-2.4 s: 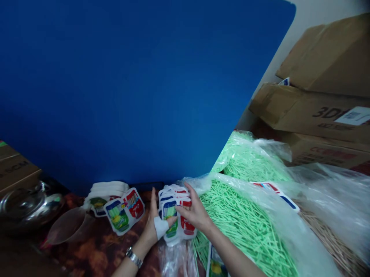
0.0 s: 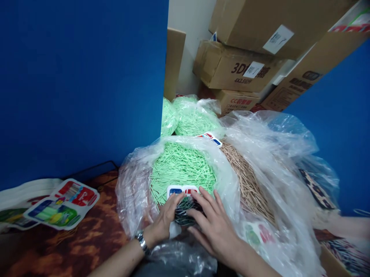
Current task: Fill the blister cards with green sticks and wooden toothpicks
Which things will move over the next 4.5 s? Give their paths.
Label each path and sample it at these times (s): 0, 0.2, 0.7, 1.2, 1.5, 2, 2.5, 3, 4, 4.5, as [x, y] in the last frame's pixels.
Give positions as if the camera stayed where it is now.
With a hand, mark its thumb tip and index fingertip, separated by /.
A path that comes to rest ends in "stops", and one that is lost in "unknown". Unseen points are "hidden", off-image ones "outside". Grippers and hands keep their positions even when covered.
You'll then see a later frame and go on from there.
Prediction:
right hand: [193, 227]/[185, 214] [189, 227]/[183, 217] [196, 220]/[190, 208] [191, 221]/[188, 209] [189, 225]/[188, 207] [204, 241]/[200, 214] [204, 236]/[196, 231] [196, 238]/[195, 231] [192, 235]/[186, 222] [192, 232]/[186, 223]

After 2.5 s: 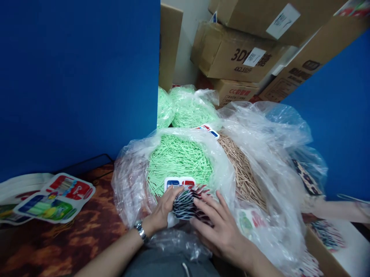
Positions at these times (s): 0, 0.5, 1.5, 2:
right hand: [201, 224]/[193, 220] [193, 226]/[191, 219] [189, 223]/[183, 212] [189, 220]/[183, 212]

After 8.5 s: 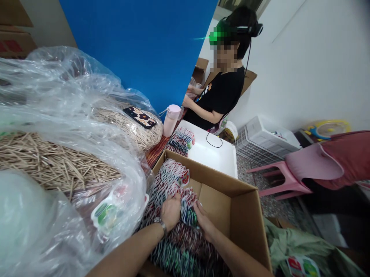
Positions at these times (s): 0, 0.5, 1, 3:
left hand: [177, 204]/[179, 201] [172, 205]/[178, 201] [194, 255]/[195, 241] outside

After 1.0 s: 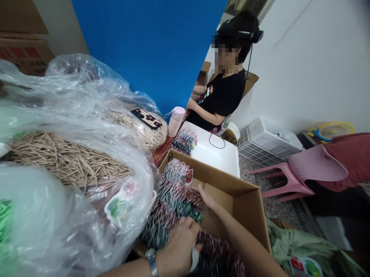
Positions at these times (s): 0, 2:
left hand: [199, 248]/[200, 236] outside

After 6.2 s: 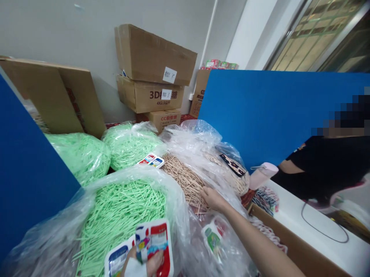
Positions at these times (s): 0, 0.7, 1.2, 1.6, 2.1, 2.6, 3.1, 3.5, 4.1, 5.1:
red, blue and green printed pack: [153, 248] [196, 192] [173, 219] [173, 224] [174, 221] [171, 219] [165, 256] [150, 268] outside outside
bunch of wooden toothpicks: [202, 202] [209, 221] [207, 194] [199, 197] [190, 203] hidden hidden hidden hidden hidden
left hand: [152, 232]/[154, 224] [204, 189]/[200, 186] [183, 229]/[177, 229] [179, 233]/[173, 239] [180, 228]/[176, 233] [180, 228]/[176, 222] [163, 255]/[158, 261] [152, 269]/outside outside outside
right hand: [199, 188]/[200, 195] [196, 208]/[197, 211] [206, 176]/[203, 180] [194, 193]/[188, 195] [188, 202]/[179, 204] [188, 207]/[180, 188] [168, 250]/[174, 245] [152, 257]/[151, 261] [156, 218]/[156, 214] [154, 218]/[146, 204]

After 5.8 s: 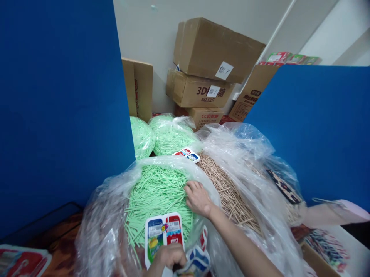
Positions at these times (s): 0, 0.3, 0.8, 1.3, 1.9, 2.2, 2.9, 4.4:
red, blue and green printed pack: [195, 258] [196, 256] [196, 250] [186, 233] [192, 251] [192, 253] [180, 236] [174, 217]
bunch of green sticks: hidden hidden hidden hidden hidden [184, 194] [194, 189] [196, 198]
left hand: [195, 271]/[172, 269] [193, 269]/[173, 271] [192, 259]/[172, 263] [184, 246]/[173, 250] [188, 265]/[167, 265] [185, 266]/[168, 268] [179, 241]/[165, 247] [169, 224]/[173, 231]
right hand: [188, 198]/[183, 192] [191, 196]/[184, 190] [190, 184]/[187, 182] [187, 183]/[189, 186] [185, 192]/[185, 193] [184, 196]/[182, 197] [194, 176]/[190, 178] [197, 194]/[185, 188]

